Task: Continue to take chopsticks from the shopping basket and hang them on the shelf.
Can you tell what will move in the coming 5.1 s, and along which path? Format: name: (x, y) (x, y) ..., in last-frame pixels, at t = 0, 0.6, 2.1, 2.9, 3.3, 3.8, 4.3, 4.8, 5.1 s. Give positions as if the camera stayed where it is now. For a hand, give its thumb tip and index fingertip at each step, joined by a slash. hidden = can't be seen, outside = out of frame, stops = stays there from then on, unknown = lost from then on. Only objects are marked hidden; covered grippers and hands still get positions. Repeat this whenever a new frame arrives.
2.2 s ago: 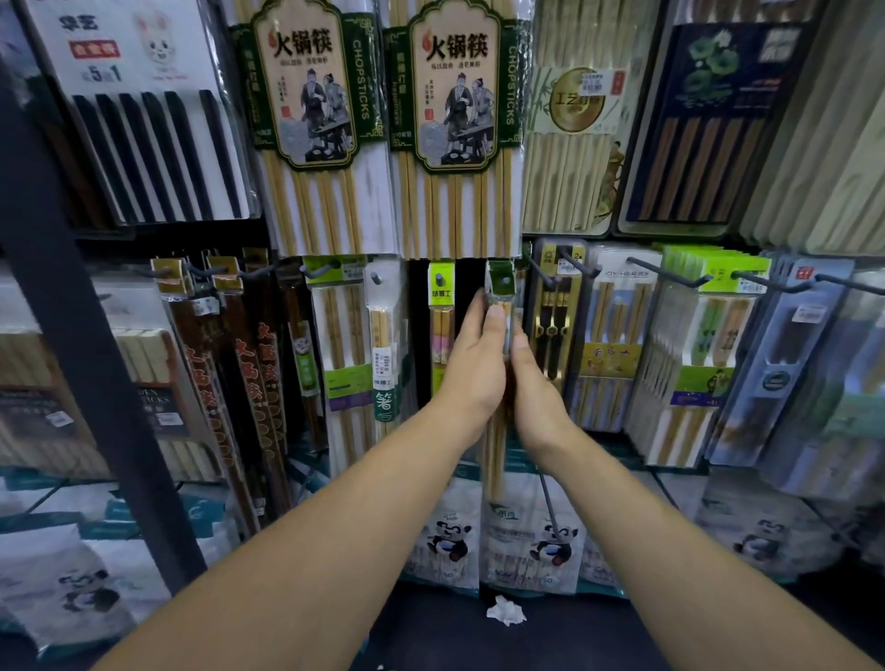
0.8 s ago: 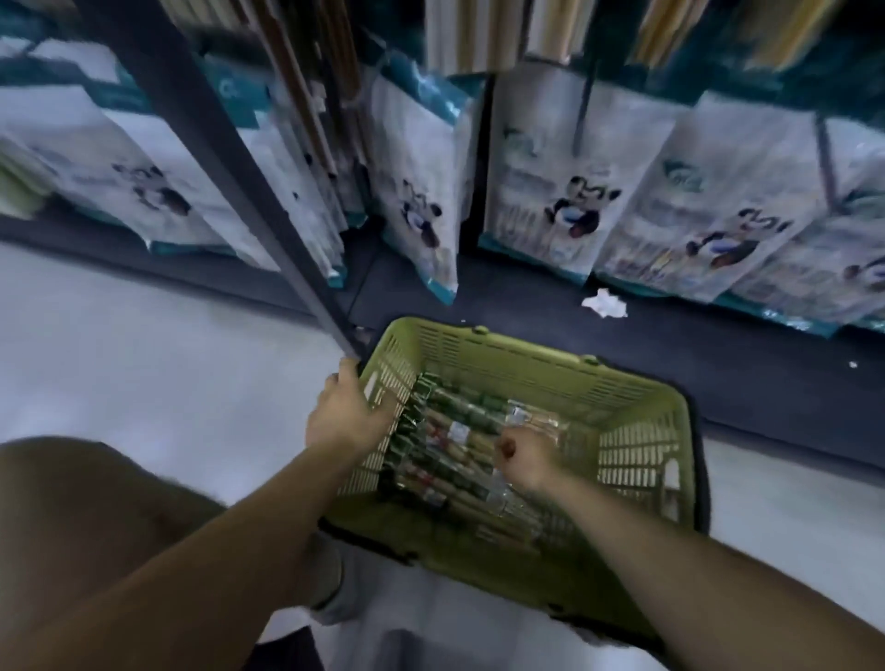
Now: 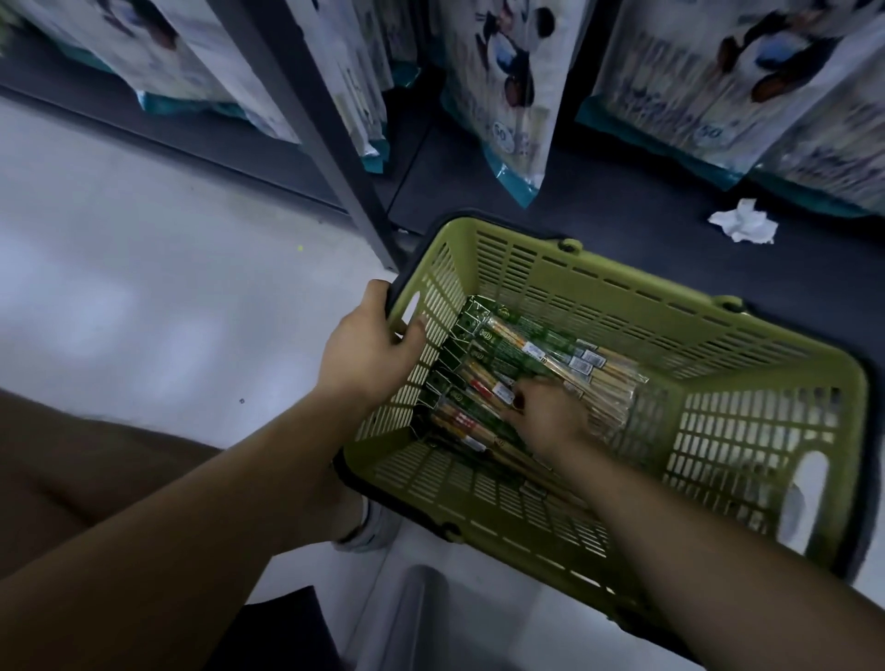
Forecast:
bunch of green-topped chopstick packs: hidden (519, 346) (426, 337) (427, 333) (425, 338) (428, 340) (443, 340) (538, 302) (706, 293)
orange-label chopstick pack: hidden hidden hidden hidden hidden hidden (552, 354) (595, 292) (805, 303)
orange-label chopstick pack: hidden hidden hidden hidden hidden hidden (537, 354) (574, 292) (833, 194)
left hand: (419, 314)/(400, 305) (437, 297)/(427, 273) (433, 316)/(447, 306) (451, 307)/(449, 306) (459, 319)/(449, 302) (458, 336)/(456, 315) (466, 329)/(464, 306) (601, 270)/(597, 249) outside
right hand: (500, 406)/(515, 391) (509, 346)/(515, 366) (510, 370)/(512, 374) (517, 391)/(521, 378) (515, 428)/(525, 391) (524, 420)/(532, 413) (534, 363)/(540, 367) (561, 314)/(591, 275) unknown

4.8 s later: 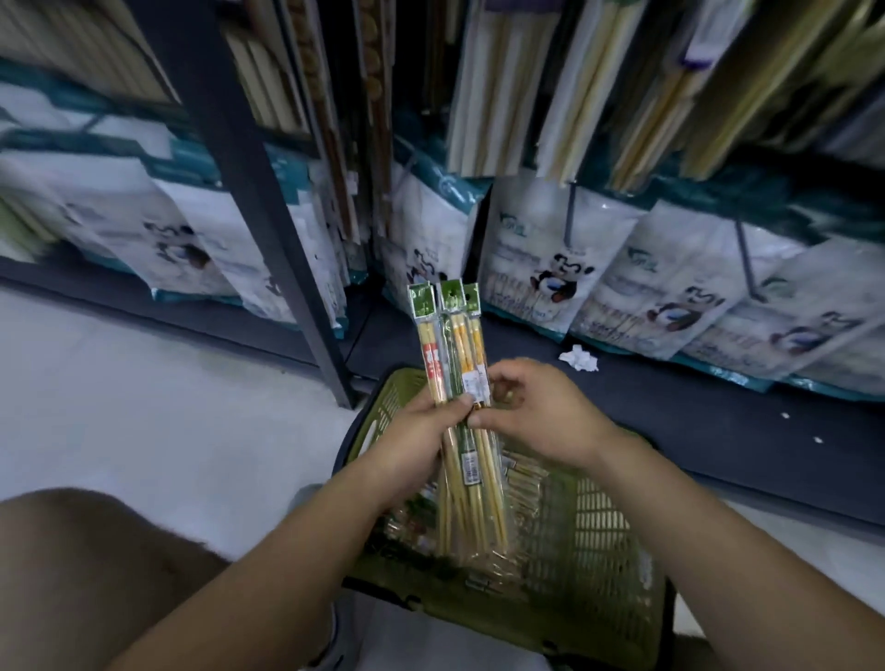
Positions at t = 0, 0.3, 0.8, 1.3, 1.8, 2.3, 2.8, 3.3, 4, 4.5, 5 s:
bunch of green-topped chopstick packs: (454, 415) (497, 402) (712, 211) (770, 14) (773, 17) (777, 3) outside (751, 17) (729, 42) (780, 38) (751, 43)
orange-label chopstick pack: (484, 408) (536, 403) (809, 214) outside outside outside outside hidden hidden hidden hidden
orange-label chopstick pack: (470, 408) (527, 370) (793, 191) outside outside outside outside outside outside hidden hidden
red-label chopstick pack: hidden hidden hidden hidden hidden hidden hidden hidden (838, 6) outside outside
left hand: (479, 396)/(479, 386) (547, 380)/(547, 357) (826, 164)/outside outside outside outside outside outside outside outside outside
right hand: (465, 420)/(477, 399) (551, 337)/(576, 380) outside unknown

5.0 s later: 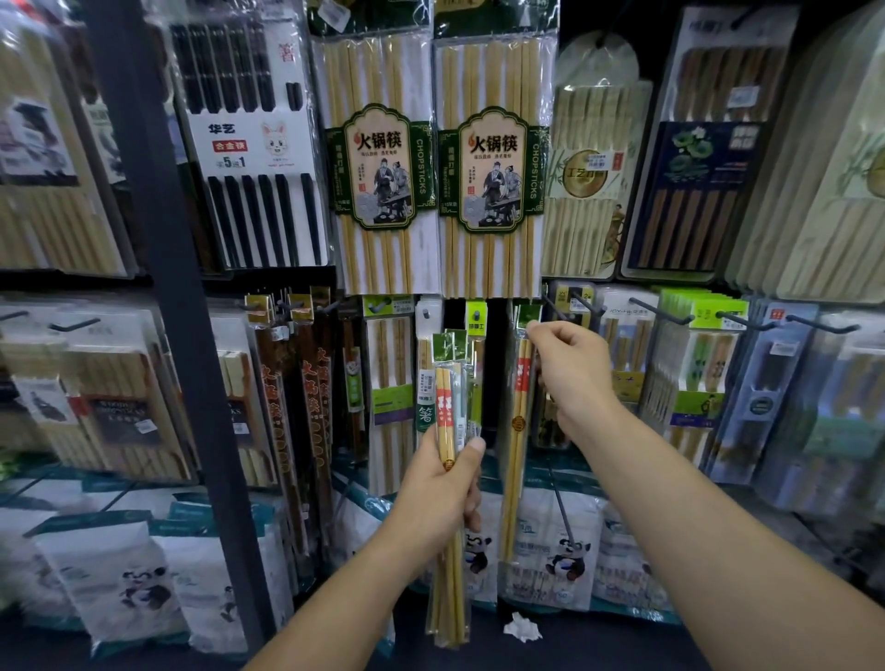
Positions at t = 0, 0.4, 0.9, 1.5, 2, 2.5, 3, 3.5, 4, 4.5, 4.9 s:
bunch of green-topped chopstick packs: (449, 468) (452, 476) (464, 464) (461, 458) (460, 458) (458, 460) (465, 448) (460, 463) (460, 466) (481, 460) hidden
red-label chopstick pack: hidden hidden (476, 444) (505, 438) (512, 430) (521, 399) hidden hidden hidden hidden hidden
blue-label chopstick pack: hidden hidden hidden (465, 438) (464, 437) (470, 447) (490, 448) (513, 429) (524, 407) hidden hidden
red-label chopstick pack: hidden hidden hidden hidden hidden hidden hidden hidden hidden (489, 456) (505, 432)
left hand: (481, 442)/(475, 447) (449, 421)/(471, 458) (478, 422)/(483, 434) (462, 423)/(473, 437) (461, 427)/(471, 442) (470, 423)/(474, 440) (475, 422)/(486, 441) (471, 428)/(478, 449) (463, 425)/(482, 439) (490, 427)/(499, 426) (471, 429)/(484, 438)
right hand: (534, 324)/(523, 347) (532, 331)/(525, 351) (534, 342)/(518, 357) (534, 330)/(514, 347) (535, 327)/(524, 353) (539, 329)/(539, 350) (524, 339)/(514, 351) (537, 329)/(530, 348) (538, 328)/(541, 357) (516, 352)/(506, 368) (533, 335)/(521, 347)

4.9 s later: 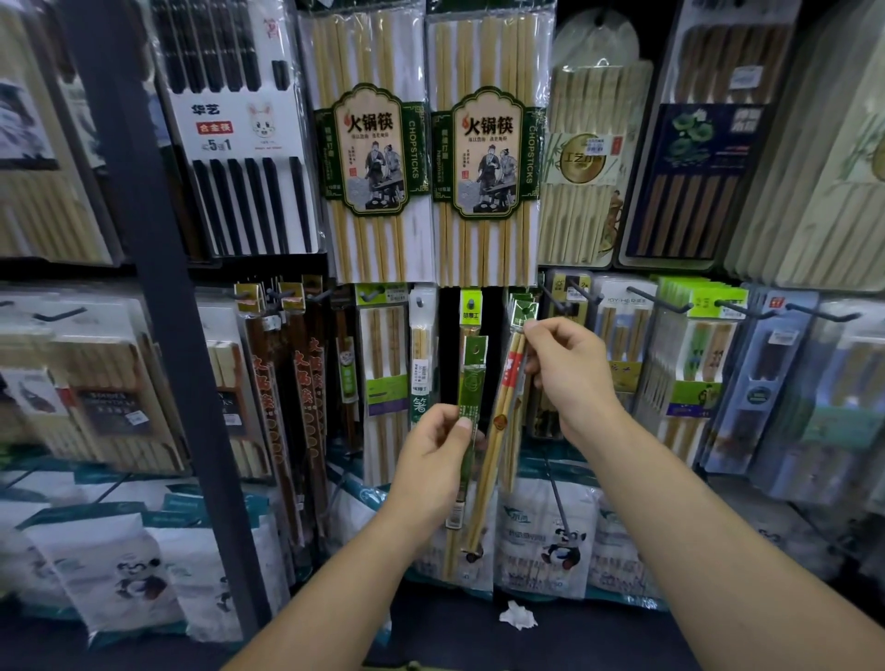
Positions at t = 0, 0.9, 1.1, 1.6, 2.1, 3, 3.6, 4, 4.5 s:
red-label chopstick pack: (501, 422) (514, 404) hidden hidden hidden hidden hidden hidden hidden
orange-label chopstick pack: (465, 443) (474, 419) (494, 432) (513, 421) (514, 418) (522, 398) (518, 391) (515, 371) (508, 380)
left hand: (465, 419)/(478, 429) (470, 397)/(493, 390) (501, 398)/(505, 385) (516, 384)/(513, 372) (514, 387)/(514, 377) (516, 361)/(513, 373) (515, 343)/(498, 326) (513, 326)/(499, 323) (501, 461)/(505, 437)
right hand: (529, 324)/(516, 336) (506, 335)/(497, 356) (519, 322)/(507, 344) (530, 310)/(518, 332) (535, 311)/(532, 351) (532, 354)/(527, 358) (523, 361)/(523, 332) (515, 346)/(519, 322) (527, 469)/(525, 446)

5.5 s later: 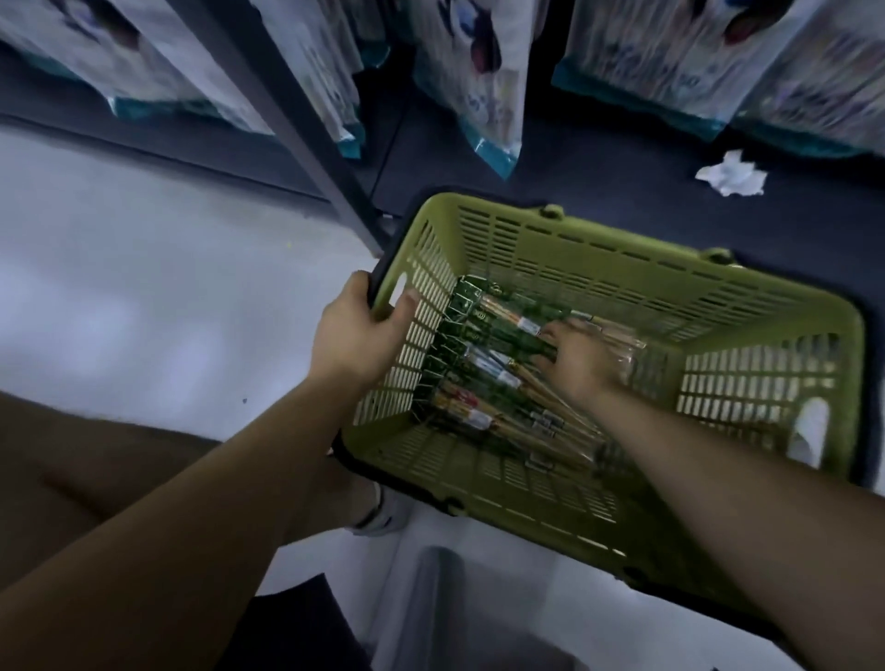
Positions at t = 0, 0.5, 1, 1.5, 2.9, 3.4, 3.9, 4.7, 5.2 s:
bundle of green-topped chopstick packs: hidden (524, 357) (468, 326) (399, 313) (452, 326) (421, 326) (425, 327) (483, 308) (579, 244)
left hand: (412, 289)/(386, 310) (408, 285)/(387, 305) (475, 302)/(473, 326) (413, 274)/(415, 296) (446, 289)/(461, 291) (429, 289)/(433, 281) (435, 291)/(439, 289) (488, 254)/(493, 248) (695, 87)/(690, 63)
right hand: (534, 359)/(544, 334) (531, 371)/(540, 357) (455, 362)/(469, 351) (497, 427)/(510, 389) (457, 330)/(467, 314) (516, 396)/(526, 365) (513, 396)/(519, 371) (490, 301)/(513, 303) (695, 131)/(722, 76)

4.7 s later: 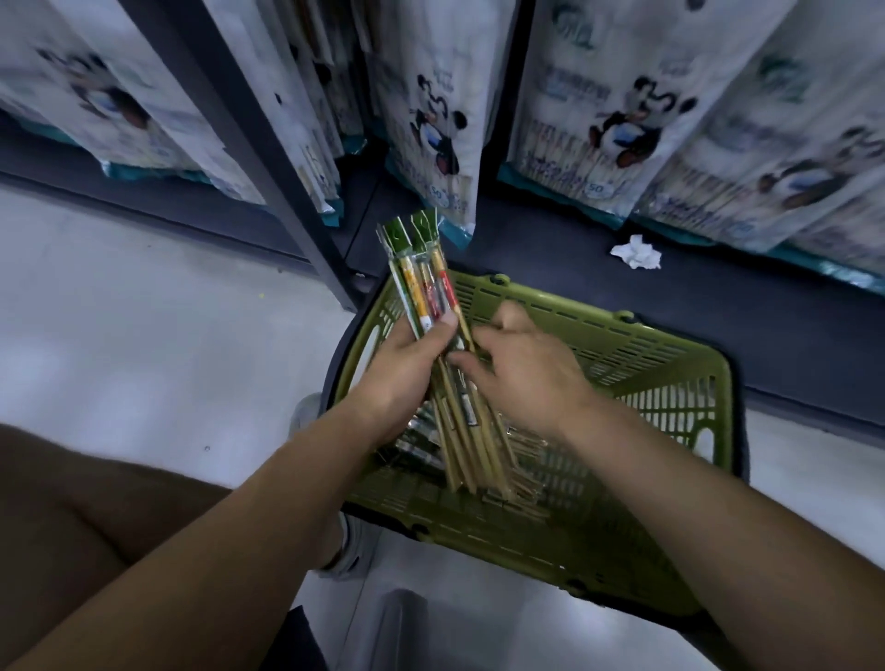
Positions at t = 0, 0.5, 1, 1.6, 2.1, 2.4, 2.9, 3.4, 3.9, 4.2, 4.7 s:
bundle of green-topped chopstick packs: (445, 357) (512, 315) hidden hidden hidden hidden hidden hidden hidden hidden hidden
left hand: (449, 314)/(452, 309) (570, 231)/(570, 214) unknown
right hand: (451, 351)/(469, 353) (566, 261)/(577, 234) unknown

